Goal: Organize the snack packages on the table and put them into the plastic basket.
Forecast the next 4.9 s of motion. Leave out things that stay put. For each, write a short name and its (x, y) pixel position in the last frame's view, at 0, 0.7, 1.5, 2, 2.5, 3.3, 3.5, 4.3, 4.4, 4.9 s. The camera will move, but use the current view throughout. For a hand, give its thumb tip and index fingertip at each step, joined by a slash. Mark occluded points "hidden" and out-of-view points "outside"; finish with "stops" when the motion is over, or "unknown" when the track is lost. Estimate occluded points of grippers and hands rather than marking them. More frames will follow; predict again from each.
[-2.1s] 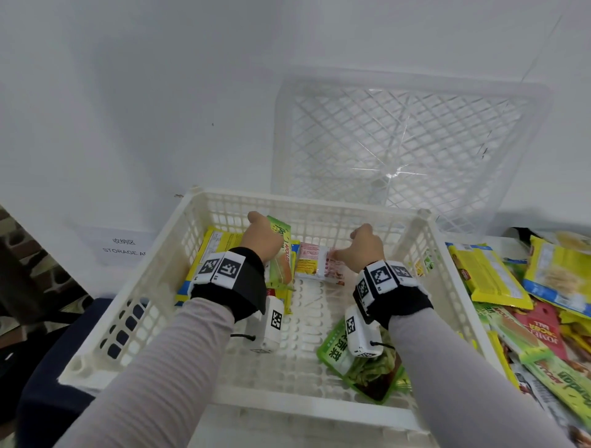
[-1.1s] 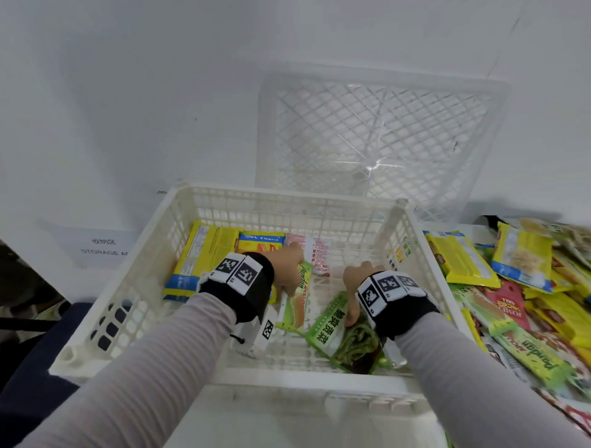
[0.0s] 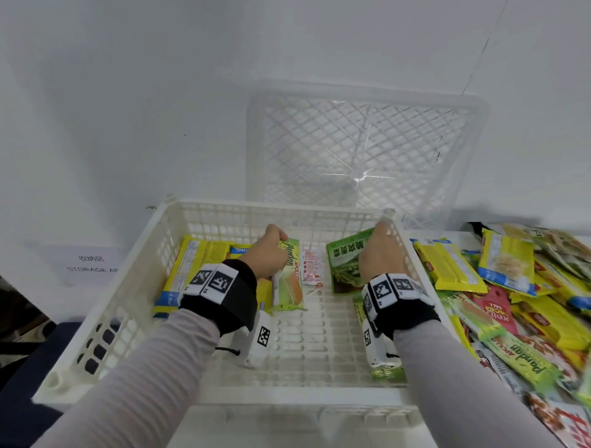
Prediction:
green Pandan wafer packet: (289, 275) (298, 312) (292, 332) (292, 336) (291, 341) (287, 323) (289, 321) stops
green vegetable snack pouch: (351, 261) (347, 273) stops
pink and white snack packet: (311, 268) (311, 268) (311, 268) (311, 268) (311, 268) (311, 268) (311, 268) (300, 264) (299, 265) (304, 265)
green Pandan wafer packet: (377, 346) (377, 346) (377, 346) (376, 342) (352, 325) (318, 321) stops
left hand: (277, 258)/(286, 240) (292, 299)/(295, 272) (305, 339)/(296, 297) unknown
right hand: (380, 243)/(389, 219) (327, 290)/(328, 268) (347, 281)/(332, 264) (360, 292)/(361, 287) (351, 304)/(351, 290) (318, 300)/(320, 270) (317, 318)/(313, 292) (314, 282)/(310, 267) (312, 287)/(311, 269) (304, 323)/(321, 259)

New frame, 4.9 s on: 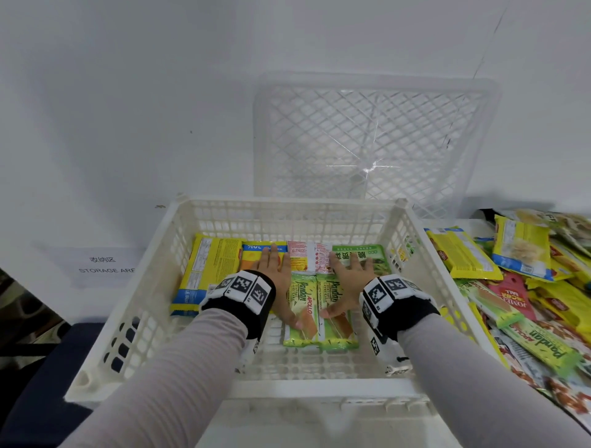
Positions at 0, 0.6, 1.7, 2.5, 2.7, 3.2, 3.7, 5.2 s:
yellow Nabati wafer pack: (464, 254) (464, 254) (464, 254) (469, 257) (466, 252) (529, 249) (531, 247) (428, 169)
yellow Nabati wafer pack: (522, 248) (522, 248) (522, 248) (519, 254) (532, 256) (583, 269) (572, 283) (522, 232)
left hand: (300, 325)/(286, 249) (337, 235)/(317, 198) (570, 193)/(530, 151) (491, 265)/(431, 226) (487, 257)/(447, 245) (539, 239)/(532, 244) (547, 239)/(522, 240) (433, 156)/(435, 162)
right hand: (320, 316)/(333, 252) (338, 256)/(348, 231) (582, 269)/(570, 221) (505, 249)/(530, 230) (523, 255)/(533, 257) (564, 254)/(557, 240) (548, 251)/(548, 243) (507, 164)/(496, 165)

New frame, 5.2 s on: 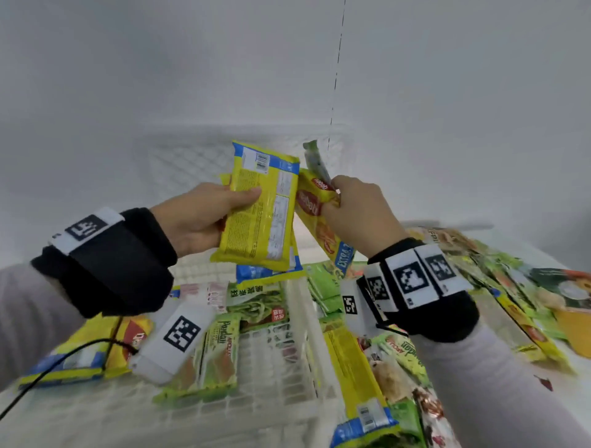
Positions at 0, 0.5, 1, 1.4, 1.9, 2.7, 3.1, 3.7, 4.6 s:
yellow Nabati wafer pack: (259, 205) (162, 313) (175, 343) (184, 341) (157, 295) (85, 320) (78, 311) (71, 316) (65, 321)
yellow Nabati wafer pack: (268, 259) (117, 373) (51, 383) (51, 383) (51, 383) (51, 383) (51, 383) (51, 383) (57, 389)
yellow Nabati wafer pack: (323, 220) (235, 294) (230, 328) (235, 313) (241, 296) (152, 310) (142, 316) (144, 319) (143, 324)
green Pandan wafer packet: (316, 162) (231, 243) hidden hidden hidden (246, 295) stops
left hand: (262, 194)/(271, 198) (188, 297)/(190, 303) (177, 299)/(174, 294) (195, 312)/(186, 291) (169, 284)/(166, 274) (54, 335)/(100, 313) (97, 340)/(114, 293) (115, 331)/(109, 291) (99, 372)/(104, 291)
right hand: (325, 195)/(327, 196) (242, 271)/(243, 273) (211, 301)/(209, 302) (217, 338)/(217, 298) (229, 293)/(240, 276) (160, 302)/(173, 286) (157, 304)/(161, 299) (157, 310)/(172, 293) (187, 345)/(207, 324)

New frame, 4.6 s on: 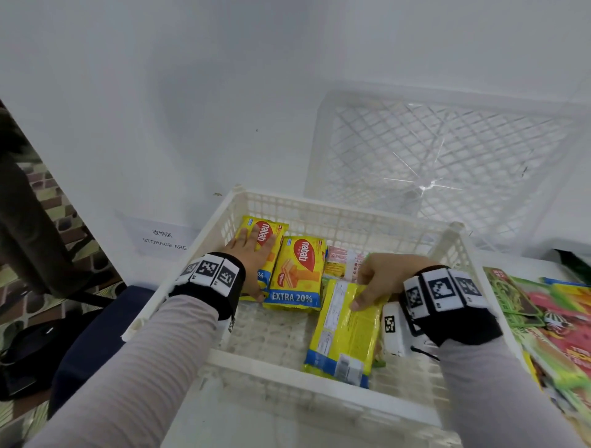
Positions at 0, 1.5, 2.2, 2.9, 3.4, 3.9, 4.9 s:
yellow Nabati wafer pack: (346, 331) (299, 260) stops
green Pandan wafer packet: (399, 277) (399, 277) (399, 277) (384, 272) (382, 270) (348, 296) (335, 319)
left hand: (262, 300)/(271, 232) (255, 304)/(262, 229) (256, 297)/(265, 227) (343, 259)/(337, 230) (323, 286)/(334, 278) (346, 285)/(354, 240) (332, 336)/(350, 283)
right hand: (348, 308)/(365, 295) (283, 301)/(288, 248) (280, 290)/(287, 245) (378, 256)/(383, 244) (396, 282)/(400, 268) (358, 291)/(366, 290) (356, 356)/(357, 282)

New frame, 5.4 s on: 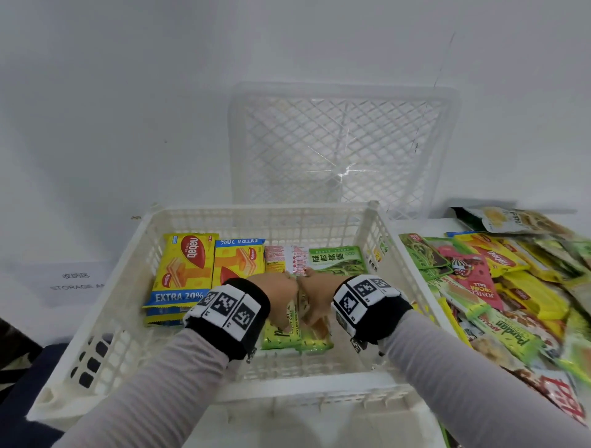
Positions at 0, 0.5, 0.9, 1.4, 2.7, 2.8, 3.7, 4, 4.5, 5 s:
yellow Nabati wafer pack: hidden (479, 372) (479, 372) hidden (477, 306) (482, 288) (451, 284) (497, 254) (589, 220) (515, 209)
green Pandan wafer packet: hidden hidden hidden hidden (472, 328) (474, 325) (476, 291) (477, 281) (540, 253) (465, 243)
white and red Popo packet with green wafer packets: hidden hidden (553, 408) (553, 408) outside (561, 256) (489, 273) (504, 273) (578, 259) (585, 230)
left hand: (290, 327)/(290, 293) (385, 254)/(381, 217) (548, 279)/(513, 225) (554, 332)/(534, 275) (484, 346)/(455, 318) (485, 336)/(462, 312) (440, 323)/(436, 334) (477, 288)/(472, 305) (528, 241)/(533, 264) (477, 224)/(449, 246)
right hand: (303, 326)/(299, 292) (357, 255)/(357, 214) (521, 278)/(494, 229) (561, 382)/(508, 296) (578, 270)/(568, 248) (532, 258)/(534, 243) (492, 296)/(469, 283) (494, 283)/(479, 281) (537, 264)/(549, 258) (515, 227)/(518, 214)

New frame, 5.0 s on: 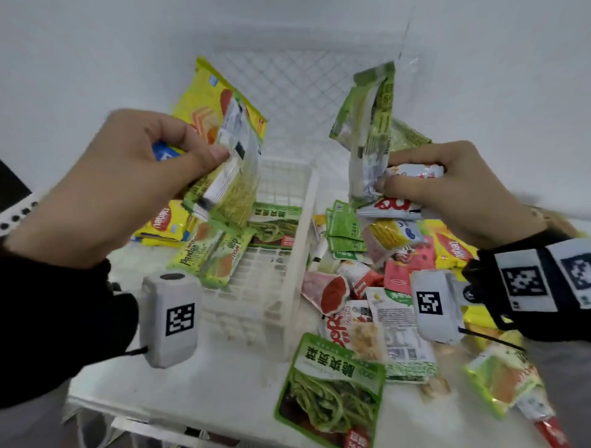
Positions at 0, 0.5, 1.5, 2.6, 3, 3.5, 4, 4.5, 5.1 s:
yellow Nabati wafer pack: (166, 220) (166, 220) (166, 220) (135, 190) (120, 177) (50, 136) stops
yellow Nabati wafer pack: (211, 115) (37, 129) (119, 189) (77, 160) (81, 161) (54, 148) stops
green Pandan wafer packet: (226, 166) (161, 196) (144, 216) stops
white and red Popo packet with green wafer packets: (392, 180) (196, 168) (219, 216) (225, 220) (225, 220) (225, 220) (236, 232) (216, 188) (224, 188)
left hand: (237, 147)/(220, 169) (191, 178)/(169, 187) (202, 213)/(203, 192) (154, 212)/(151, 172) (156, 205)/(153, 169) (177, 179)/(182, 164) (243, 223)/(243, 210) (229, 186)/(225, 177) (215, 207)/(244, 192)
right hand: (374, 184)/(374, 167) (223, 178)/(221, 169) (217, 192)/(227, 186) (156, 237)/(173, 190) (159, 228)/(175, 186) (221, 174)/(233, 162) (255, 224)/(266, 217) (241, 182)/(250, 190) (241, 206)/(253, 207)

